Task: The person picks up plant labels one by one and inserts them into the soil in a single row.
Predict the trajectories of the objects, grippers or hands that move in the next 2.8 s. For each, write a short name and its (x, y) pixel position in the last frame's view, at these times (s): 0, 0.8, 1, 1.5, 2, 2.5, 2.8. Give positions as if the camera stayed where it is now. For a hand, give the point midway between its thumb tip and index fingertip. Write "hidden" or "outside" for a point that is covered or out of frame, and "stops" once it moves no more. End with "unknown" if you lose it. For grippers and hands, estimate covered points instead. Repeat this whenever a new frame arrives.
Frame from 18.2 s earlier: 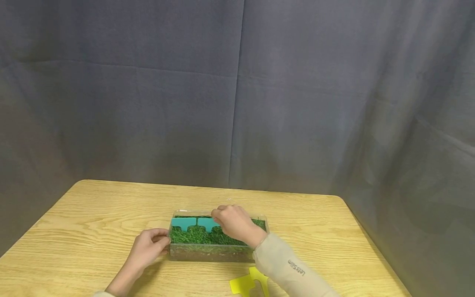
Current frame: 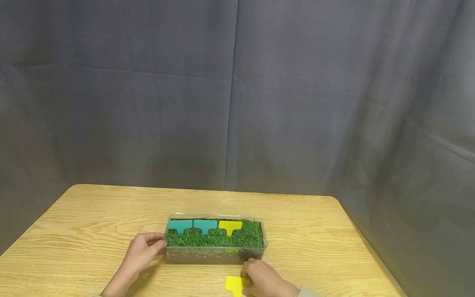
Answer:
yellow T-shaped plant label: (237, 287) (240, 286) (241, 286) (242, 284) (243, 281) (244, 275) (245, 270)
right hand: (243, 279) (245, 278) (246, 276) (248, 271) (250, 268) (251, 262) (252, 258)

